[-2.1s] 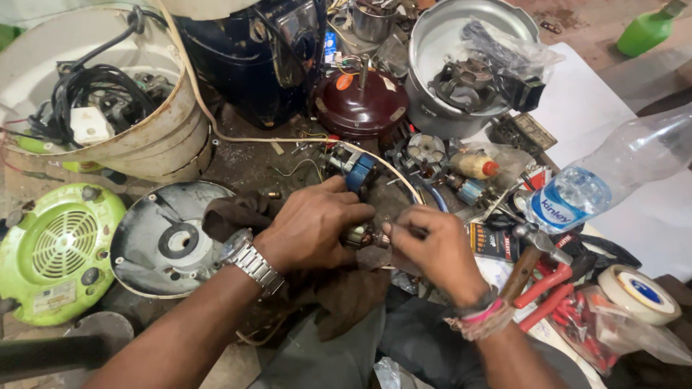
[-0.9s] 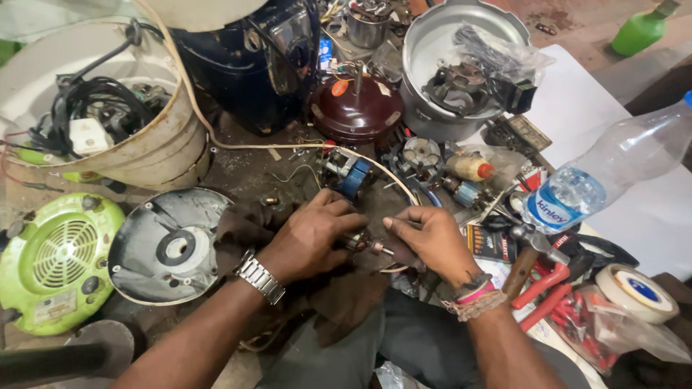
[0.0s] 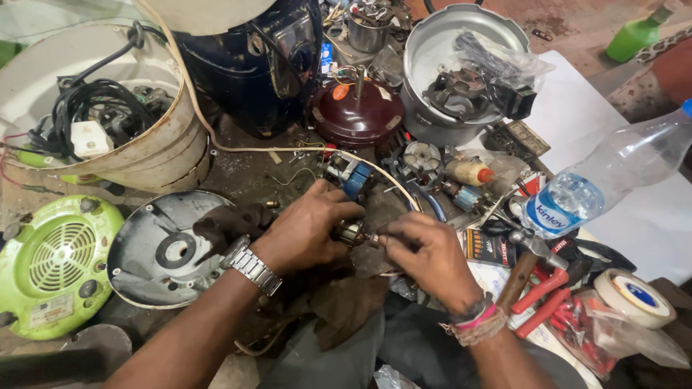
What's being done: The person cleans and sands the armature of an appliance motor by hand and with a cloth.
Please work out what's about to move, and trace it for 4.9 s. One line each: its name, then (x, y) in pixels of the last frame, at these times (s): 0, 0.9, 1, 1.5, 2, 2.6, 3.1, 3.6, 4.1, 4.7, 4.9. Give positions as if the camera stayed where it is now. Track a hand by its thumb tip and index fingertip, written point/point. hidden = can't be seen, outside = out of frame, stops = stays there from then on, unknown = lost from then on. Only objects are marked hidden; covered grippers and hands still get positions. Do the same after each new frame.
piece of sandpaper: (396, 244) (399, 260) (397, 259) (400, 246) (395, 246) (393, 244) (395, 242) (400, 244) (405, 241) (396, 240) (396, 240)
left hand: (341, 249)/(359, 212) (342, 255)/(363, 218) (341, 255)/(361, 218) (343, 256)/(361, 217) (343, 252)/(359, 216) (343, 252)/(361, 215) (345, 252)/(362, 213) (346, 252)/(365, 215) (348, 235)/(367, 209) (346, 244)/(366, 211) (345, 249)/(366, 212)
right hand: (387, 241)/(387, 230) (383, 236)/(379, 243) (387, 244)/(379, 240) (406, 243)/(394, 230) (407, 244)/(392, 233) (406, 246)/(391, 235) (403, 243)/(391, 234) (410, 247)/(400, 242) (414, 235)/(401, 222) (405, 245)/(394, 233) (405, 245)/(394, 231)

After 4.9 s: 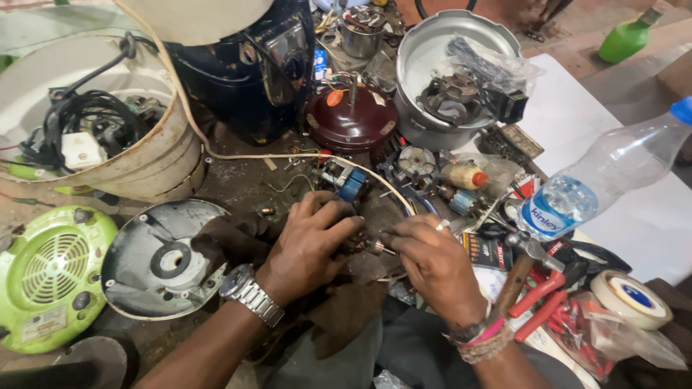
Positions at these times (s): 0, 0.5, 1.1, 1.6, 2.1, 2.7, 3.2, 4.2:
motor armature: (357, 242) (359, 242) (352, 235) (355, 240) (344, 251) (335, 247) (343, 242) (345, 242)
piece of sandpaper: (391, 246) (394, 247) (401, 252) (393, 240) (388, 238) (386, 244) (392, 245) (411, 216)
left hand: (342, 256)/(362, 219) (337, 256)/(361, 220) (348, 254)/(352, 214) (362, 238)/(364, 236) (354, 250)/(352, 244) (351, 260)/(338, 248) (355, 253)/(347, 242) (362, 256)/(346, 236)
right hand: (400, 251)/(389, 237) (401, 250)/(390, 237) (401, 249)/(400, 233) (409, 230)/(409, 218) (405, 241)/(407, 227) (384, 240)/(390, 229) (396, 233)/(395, 227) (402, 217)/(410, 206)

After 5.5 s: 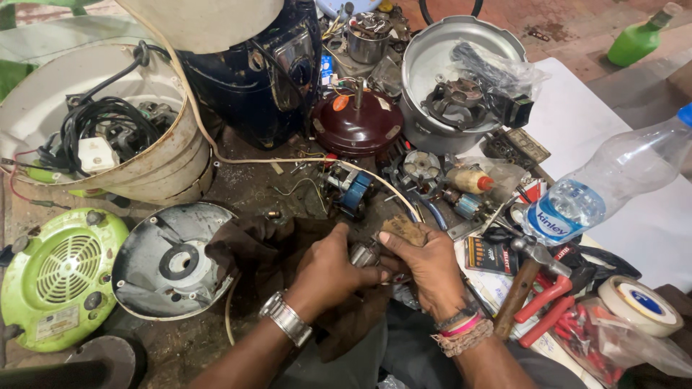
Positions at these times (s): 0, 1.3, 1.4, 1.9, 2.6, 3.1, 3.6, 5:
left hand: (384, 279)/(352, 244) (380, 279)/(355, 249) (379, 277)/(367, 256) (380, 272)/(365, 249) (382, 273)/(366, 251) (382, 273)/(366, 251) (385, 274)/(362, 250) (380, 276)/(357, 247)

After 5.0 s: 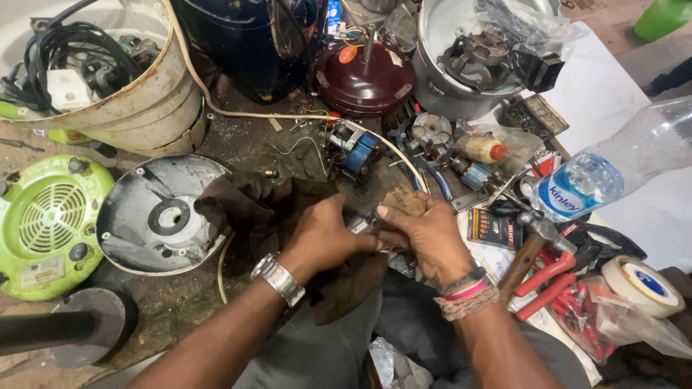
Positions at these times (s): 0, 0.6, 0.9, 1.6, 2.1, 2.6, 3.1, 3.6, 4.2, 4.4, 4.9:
piece of sandpaper: (403, 203) (402, 201) (413, 200) (416, 192) stops
left hand: (378, 247)/(354, 216) (378, 251)/(355, 225) (376, 225)/(361, 223) (382, 232)/(370, 221) (384, 243)/(363, 220) (383, 237)/(369, 222) (383, 221)/(373, 220) (386, 225)/(365, 218) (385, 226)/(374, 228) (388, 237)/(366, 230) (390, 234)/(372, 231)
right hand: (384, 208)/(389, 197) (380, 208)/(385, 201) (396, 206)/(398, 194) (396, 199)/(396, 188) (386, 202)/(389, 187) (390, 202)/(392, 190) (395, 201)/(395, 188) (397, 199)/(397, 186) (397, 201)/(398, 188) stops

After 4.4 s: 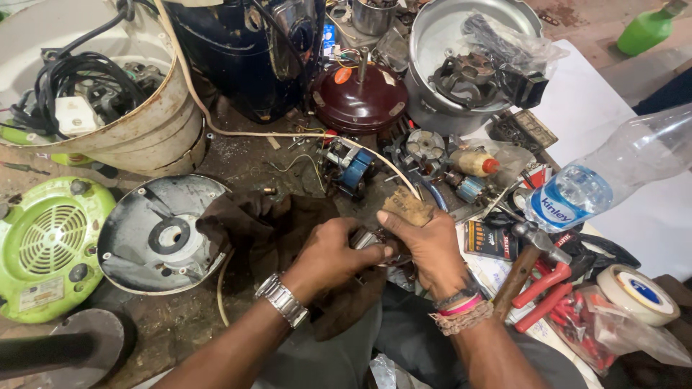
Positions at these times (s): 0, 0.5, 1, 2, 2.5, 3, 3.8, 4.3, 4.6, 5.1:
piece of sandpaper: (409, 207) (410, 205) (411, 207) (411, 204) (409, 205) (404, 206) (430, 198) (413, 204) (407, 206) (415, 202)
left hand: (385, 250)/(364, 243) (387, 247)/(369, 244) (388, 252)/(361, 235) (389, 253)/(370, 237) (382, 255)/(357, 232) (381, 255)/(356, 235) (374, 237)/(368, 222) (380, 235)/(376, 234) (382, 254)/(364, 231) (379, 236)/(366, 229)
right hand: (384, 216)/(387, 204) (389, 217)/(390, 205) (390, 218)/(391, 202) (389, 218)/(389, 206) (390, 219)/(388, 203) (387, 219)/(386, 202) (407, 209)/(409, 195) (391, 214)/(391, 200) (384, 216)/(386, 202) (394, 213)/(392, 202)

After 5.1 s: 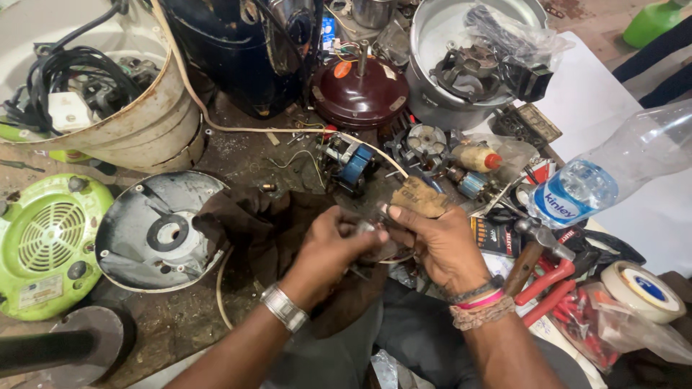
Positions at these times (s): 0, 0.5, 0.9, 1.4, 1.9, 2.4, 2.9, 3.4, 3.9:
motor armature: (363, 231) (367, 235) (365, 242) (363, 242) (365, 240) (368, 236) (357, 234) (382, 220) (383, 228)
dark brown cloth: (278, 238) (278, 238) (278, 238) (278, 238) (278, 238) (278, 238) (278, 238) (278, 238) (283, 256)
left hand: (382, 234)/(369, 226) (389, 242)/(373, 232) (383, 233)/(374, 236) (383, 235)/(376, 239) (385, 237)/(378, 238) (388, 247)/(367, 235) (349, 214)/(359, 227) (339, 231)/(354, 233) (266, 264)/(260, 257)
right hand: (397, 210)/(396, 199) (391, 212)/(391, 198) (393, 212)/(393, 201) (396, 211)/(394, 199) (393, 210)/(392, 195) (387, 212)/(388, 198) (400, 222)/(413, 209) (371, 239)/(379, 220) (379, 248)/(379, 222)

